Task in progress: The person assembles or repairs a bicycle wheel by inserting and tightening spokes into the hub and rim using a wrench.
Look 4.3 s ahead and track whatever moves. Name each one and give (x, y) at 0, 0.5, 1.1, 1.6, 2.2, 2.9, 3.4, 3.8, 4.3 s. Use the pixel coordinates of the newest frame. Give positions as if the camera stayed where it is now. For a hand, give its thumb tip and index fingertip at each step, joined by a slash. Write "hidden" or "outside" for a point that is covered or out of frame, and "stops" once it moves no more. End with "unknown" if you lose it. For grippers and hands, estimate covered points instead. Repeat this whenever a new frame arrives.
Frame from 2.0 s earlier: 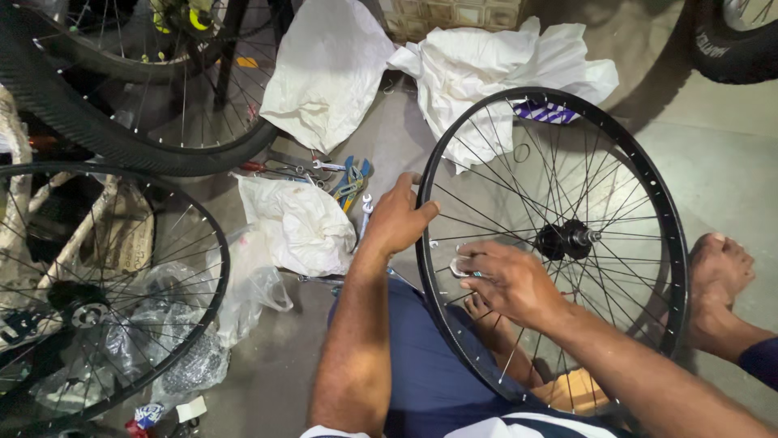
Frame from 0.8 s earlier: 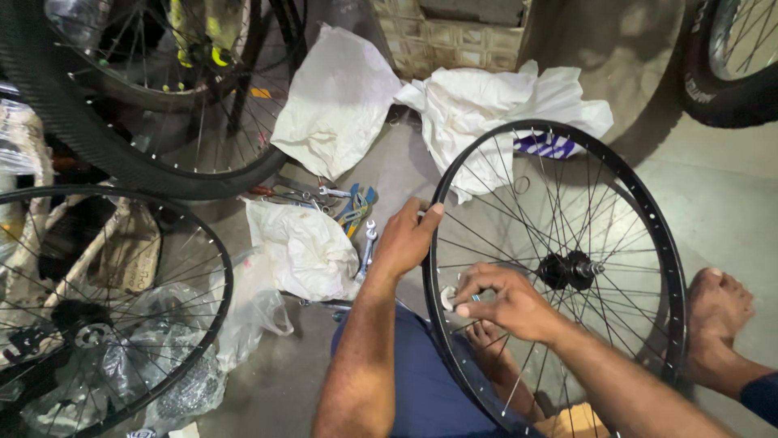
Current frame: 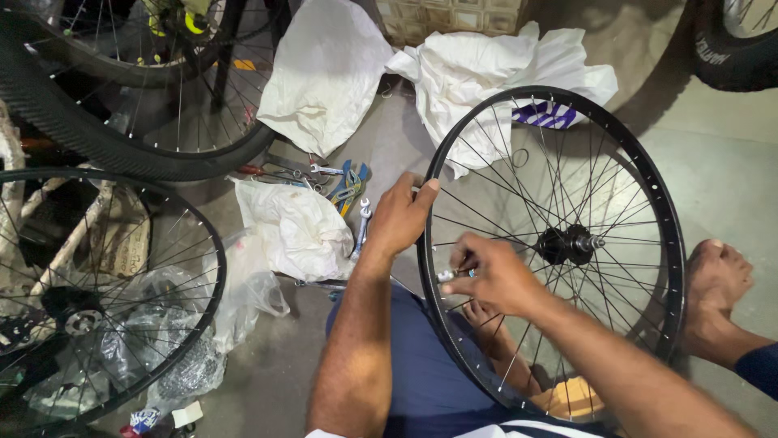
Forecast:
black spoked bicycle wheel without tire: (559, 246) (560, 245) (558, 247) (563, 245) (571, 225) (566, 227) stops
small round silver spoke wrench: (447, 277) (448, 272) (451, 273) (472, 317) (448, 274) stops
left hand: (434, 183)/(422, 184) (435, 182)/(423, 181) (439, 181)/(424, 186) (455, 174)/(442, 170) (448, 176)/(436, 184) (447, 171)/(436, 186) stops
right hand: (445, 290)/(454, 265) (444, 281)/(438, 258) (445, 282)/(440, 263) (477, 335)/(469, 321) (448, 274)/(447, 271) (464, 289)/(458, 282) (458, 292)/(456, 277) (454, 295)/(457, 281) (452, 289)/(442, 268)

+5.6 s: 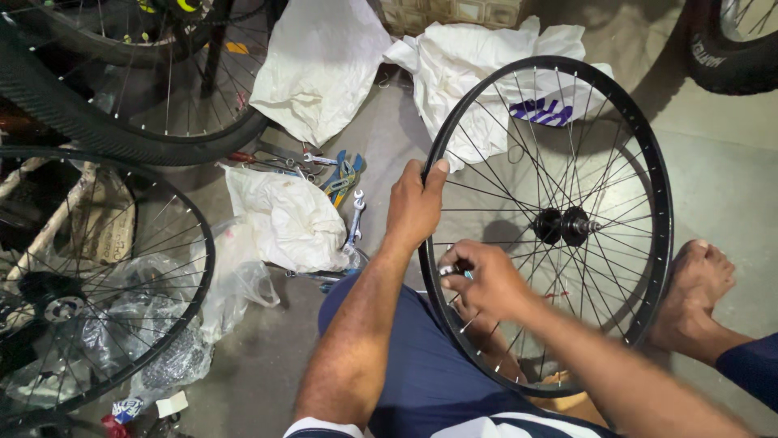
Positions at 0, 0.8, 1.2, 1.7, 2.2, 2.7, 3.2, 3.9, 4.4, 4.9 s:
small round silver spoke wrench: (449, 270) (451, 272) (448, 276) (449, 284) (476, 305) (443, 265) stops
left hand: (444, 159)/(432, 176) (445, 164)/(436, 185) (444, 164)/(434, 184) (444, 159)/(432, 172) (438, 192)/(429, 187) (442, 175)/(426, 199) (436, 165)/(427, 193) stops
right hand: (444, 282)/(447, 268) (448, 288)/(444, 260) (446, 280)/(438, 277) (448, 293)/(441, 275) (461, 318)/(463, 309) (445, 270)/(444, 258) (450, 287)/(443, 253) (444, 281)/(447, 254) (445, 281)/(442, 257) (446, 275)/(442, 257)

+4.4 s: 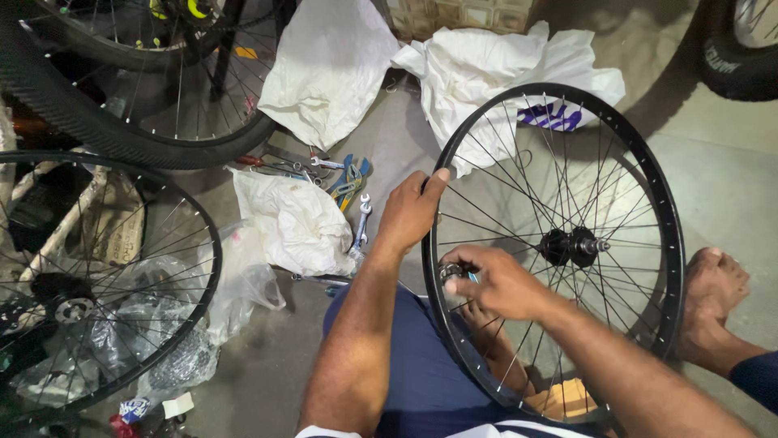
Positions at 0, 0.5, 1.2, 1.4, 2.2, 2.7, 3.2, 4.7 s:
small round silver spoke wrench: (451, 273) (452, 273) (481, 318) (467, 293) (453, 301) (453, 297) (460, 287) (450, 303)
left hand: (444, 172)/(430, 198) (444, 171)/(433, 199) (447, 184)/(435, 180) (449, 184)/(437, 180) (445, 178)/(437, 189) stops
right hand: (449, 288)/(446, 264) (449, 282)/(446, 264) (480, 336)/(472, 317) (462, 307)/(461, 289) (462, 321)/(470, 305) (449, 309)/(455, 289) (465, 289)/(461, 283) (450, 294)/(444, 286)

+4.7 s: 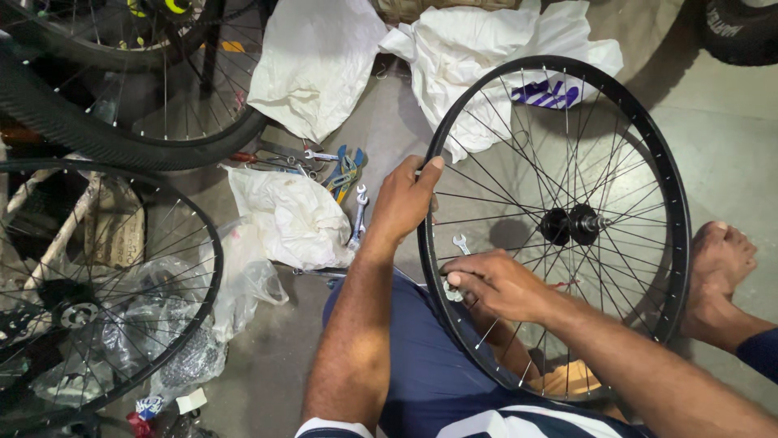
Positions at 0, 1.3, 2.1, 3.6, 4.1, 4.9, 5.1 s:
small round silver spoke wrench: (453, 288) (457, 293) (476, 302) (449, 270) stops
left hand: (440, 161)/(434, 171) (445, 163)/(433, 182) (433, 182)/(417, 183) (434, 177)/(418, 203) stops
right hand: (453, 279)/(446, 271) (466, 308)/(463, 290) (484, 315)/(472, 286) (444, 274)/(453, 253) (448, 277)/(441, 254) (447, 282)/(447, 253) (450, 289)/(440, 263)

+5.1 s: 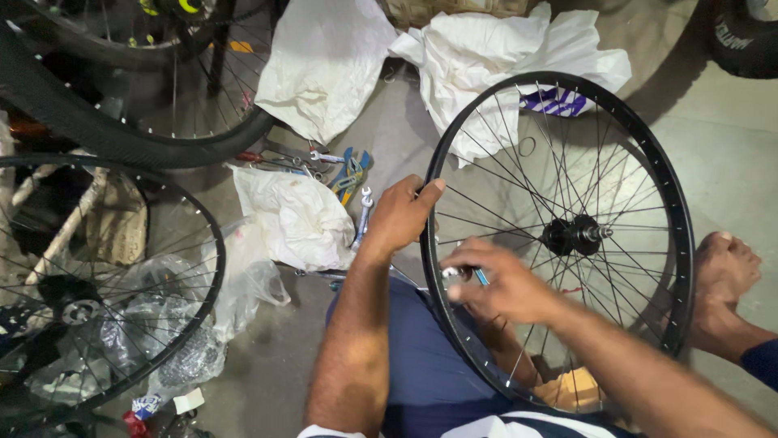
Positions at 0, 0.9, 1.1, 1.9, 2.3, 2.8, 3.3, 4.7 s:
left hand: (440, 181)/(427, 206) (442, 183)/(425, 207) (442, 184)/(427, 207) (448, 182)/(428, 205) (446, 183)/(428, 205) (445, 179)/(429, 202) (447, 161)/(435, 174) (445, 169)/(437, 176)
right hand: (454, 295)/(445, 269) (460, 296)/(446, 271) (454, 280)/(450, 265) (456, 277)/(450, 266) (454, 275)/(452, 257) (449, 284)/(449, 259) (453, 288)/(445, 270) (459, 295)/(462, 275)

